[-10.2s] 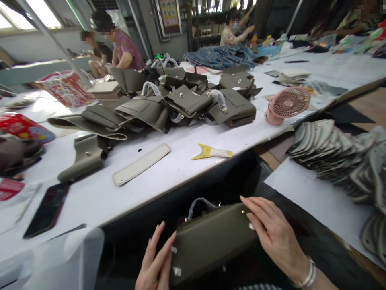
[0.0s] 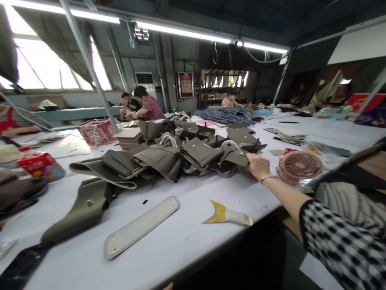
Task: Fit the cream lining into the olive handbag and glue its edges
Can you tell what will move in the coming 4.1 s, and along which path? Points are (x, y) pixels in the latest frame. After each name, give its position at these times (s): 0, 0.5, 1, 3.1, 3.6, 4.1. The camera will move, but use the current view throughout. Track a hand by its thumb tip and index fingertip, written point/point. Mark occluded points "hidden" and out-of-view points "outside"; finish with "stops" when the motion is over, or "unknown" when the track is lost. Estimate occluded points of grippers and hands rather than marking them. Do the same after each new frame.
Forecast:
olive handbag with wrapped handle: (239, 160) (298, 203) hidden outside outside outside
right hand: (244, 161)/(247, 158) (322, 171)/(321, 170) unknown

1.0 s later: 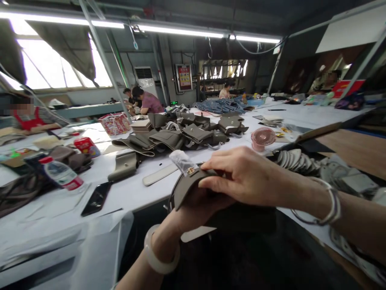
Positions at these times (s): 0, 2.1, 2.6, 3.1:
olive handbag with wrapped handle: (220, 201) (208, 227) (210, 230) (216, 221)

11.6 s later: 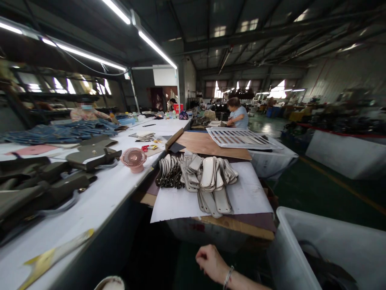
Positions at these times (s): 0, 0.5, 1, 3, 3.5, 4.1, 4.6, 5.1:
right hand: (197, 259)/(196, 263) (173, 238)/(171, 245) unknown

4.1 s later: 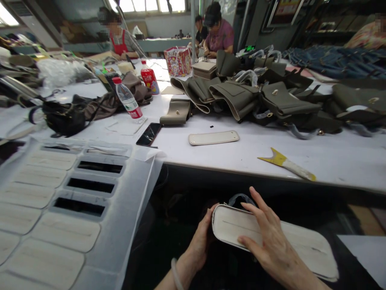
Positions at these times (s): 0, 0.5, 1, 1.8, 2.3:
olive handbag with wrapped handle: (256, 230) (260, 230) (258, 226) (262, 225) (264, 223)
left hand: (209, 210)/(220, 206) (209, 209)/(219, 204) (210, 210)/(219, 205) (214, 213)/(222, 206) (217, 216)/(219, 206)
right hand: (246, 228)/(241, 207) (249, 235)/(227, 215) (247, 243)/(221, 225) (245, 244)/(223, 226) (239, 245)/(224, 224)

